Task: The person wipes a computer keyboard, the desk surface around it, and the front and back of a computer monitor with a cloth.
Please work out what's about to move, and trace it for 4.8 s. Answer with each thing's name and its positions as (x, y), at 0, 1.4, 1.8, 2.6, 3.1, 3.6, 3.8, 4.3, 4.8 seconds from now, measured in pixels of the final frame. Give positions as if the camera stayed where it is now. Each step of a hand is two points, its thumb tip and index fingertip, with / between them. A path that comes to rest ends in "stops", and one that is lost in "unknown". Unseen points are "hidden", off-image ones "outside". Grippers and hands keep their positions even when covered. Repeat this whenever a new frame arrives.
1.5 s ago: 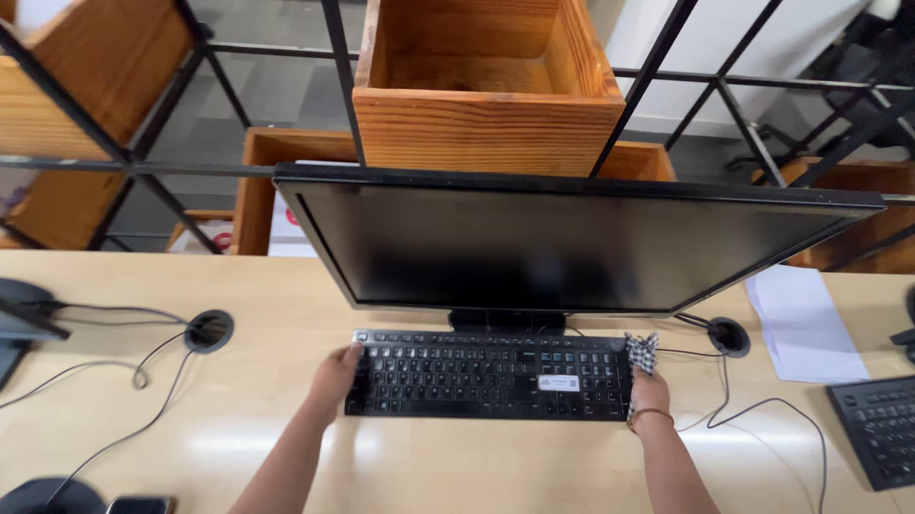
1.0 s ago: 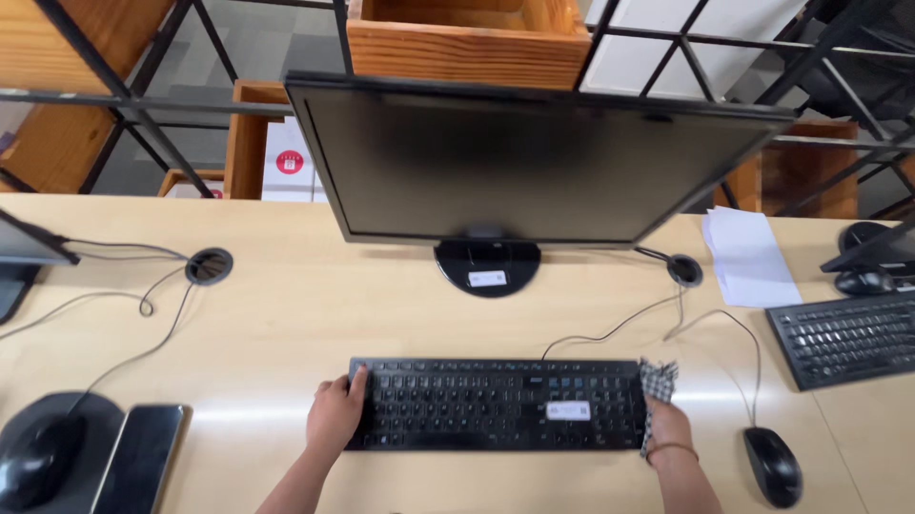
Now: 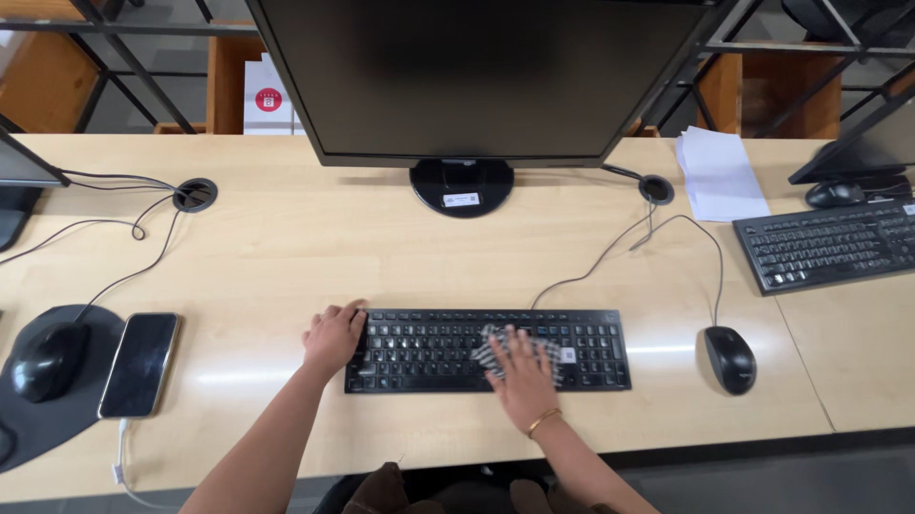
black and white checkered cloth: (515, 353) (579, 322) (495, 330) (618, 352) (621, 361) (616, 347) (580, 378) (664, 335) (434, 356)
left hand: (361, 315)/(359, 304) (370, 294)/(373, 300) (365, 297)/(371, 282) stops
right hand: (488, 372)/(493, 335) (558, 331)/(578, 299) (489, 355)/(466, 327) (591, 360)/(609, 345) (596, 368)/(614, 357) (596, 347)/(608, 329) (554, 378)/(566, 346) (641, 332)/(645, 306) (412, 388)/(410, 342)

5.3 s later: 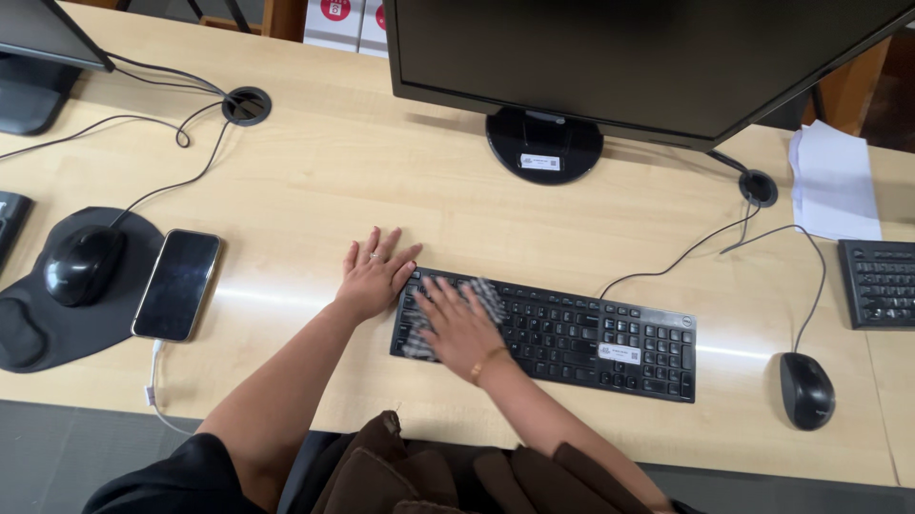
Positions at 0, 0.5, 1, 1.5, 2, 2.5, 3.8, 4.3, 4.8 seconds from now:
black and white checkered cloth: (453, 316) (649, 345) (663, 333) (567, 340) (624, 320) (636, 315) (675, 322) (678, 348) (572, 321)
right hand: (415, 328)/(413, 286) (633, 324)/(669, 317) (641, 332)/(669, 318) (555, 357)/(585, 317) (612, 334)/(651, 312) (598, 334)/(627, 305) (639, 332)/(674, 313) (635, 362)/(681, 346) (533, 362)/(560, 319)

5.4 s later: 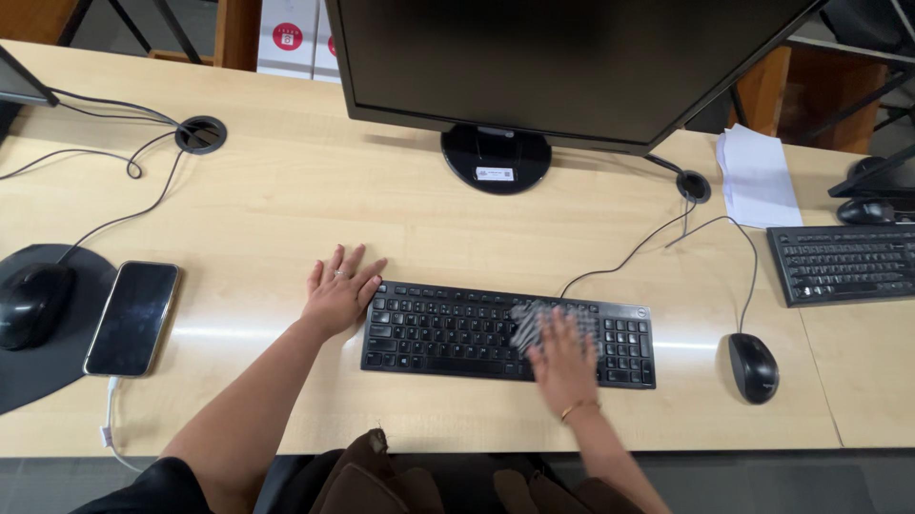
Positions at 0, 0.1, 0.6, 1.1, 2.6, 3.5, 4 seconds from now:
black and white checkered cloth: (553, 327) (558, 313) (557, 347) (524, 351) (607, 323) (429, 316) (458, 354)
right hand: (531, 341)/(543, 306) (533, 323)/(547, 291) (530, 366)/(554, 329) (495, 376)/(518, 334) (590, 341)/(614, 311) (411, 341)/(419, 301) (449, 379)/(431, 349)

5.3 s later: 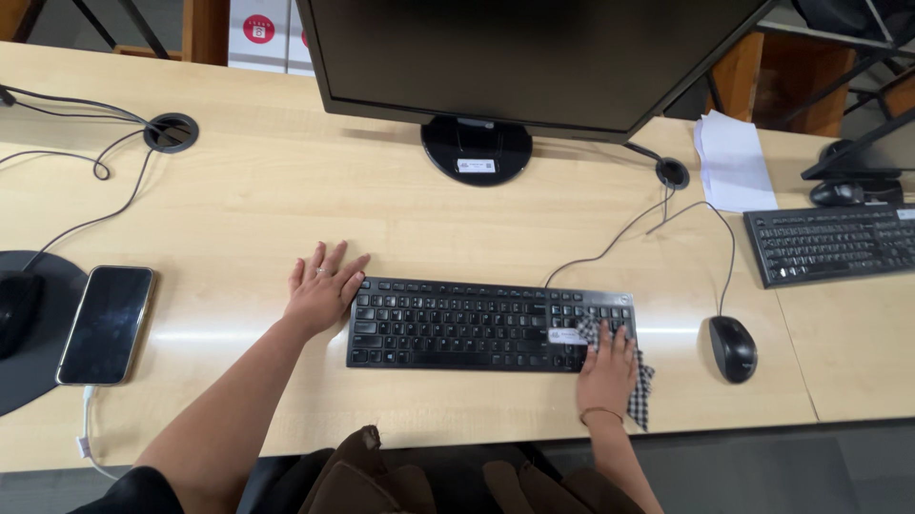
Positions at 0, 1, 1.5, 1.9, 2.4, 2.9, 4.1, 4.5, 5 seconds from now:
black and white checkered cloth: (619, 363) (576, 338) (576, 313) (571, 333) (549, 319) (587, 312) (508, 310) (582, 311) (525, 331)
right hand: (590, 346)/(607, 321) (594, 323)/(604, 296) (543, 328)/(578, 301) (532, 350)/(572, 323) (512, 334)/(549, 304) (554, 320)/(589, 297) (471, 340)/(500, 297) (551, 313)/(582, 299) (485, 359)/(524, 321)

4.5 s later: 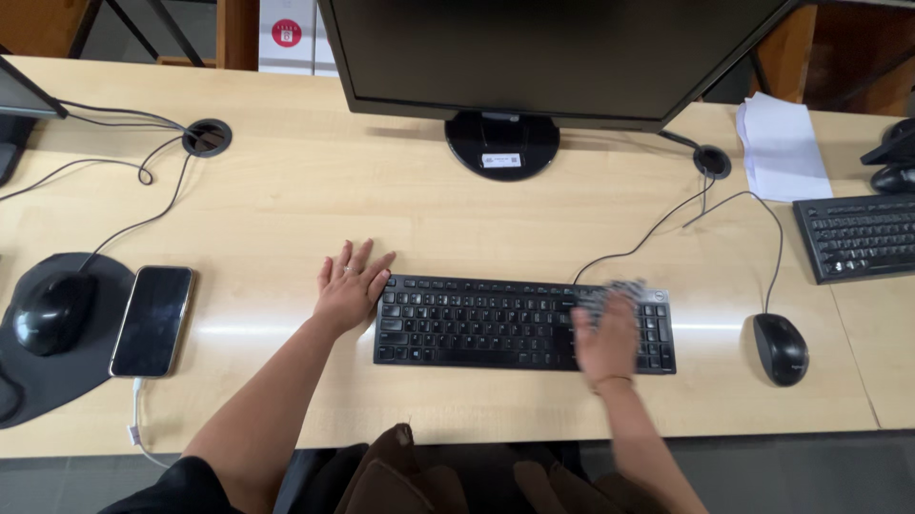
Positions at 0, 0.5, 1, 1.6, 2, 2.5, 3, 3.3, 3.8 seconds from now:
black and white checkered cloth: (613, 307) (554, 328) (572, 336) (574, 309) (573, 320) (459, 304) (589, 325) (456, 298) (528, 319)
right hand: (581, 309)/(613, 295) (512, 356)/(552, 317) (540, 354)/(572, 325) (542, 327)/(577, 296) (534, 342)/(571, 310) (404, 347)/(424, 297) (546, 317)/(571, 298) (395, 341)/(419, 288) (543, 304)/(543, 300)

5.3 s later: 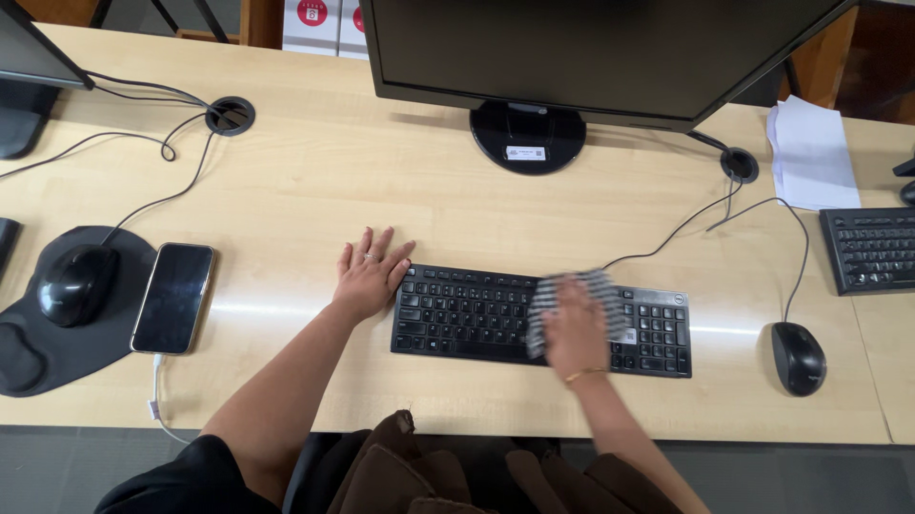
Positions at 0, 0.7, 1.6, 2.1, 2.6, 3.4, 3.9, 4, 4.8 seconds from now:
black keyboard with white sticker: (542, 320) (542, 320) (542, 320) (541, 319) (527, 269) (525, 219) stops
black and white checkered cloth: (576, 310) (555, 317) (640, 303) (667, 338) (644, 275) (598, 275) (468, 285) (418, 294) (516, 288)
left hand: (406, 264)/(411, 243) (406, 264)/(411, 244) (408, 263)/(413, 243) (409, 263)/(413, 243) (401, 226)/(389, 231) (397, 191)/(384, 180) (372, 237)/(367, 220) (374, 243)/(369, 228) (339, 255)/(327, 223)
right hand: (546, 308)/(562, 276) (522, 322)/(534, 286) (607, 290)/(637, 273) (660, 344)/(692, 347) (669, 290)/(669, 281) (571, 316)/(579, 314) (441, 309)/(463, 272) (396, 324)/(407, 276) (486, 302)/(517, 268)

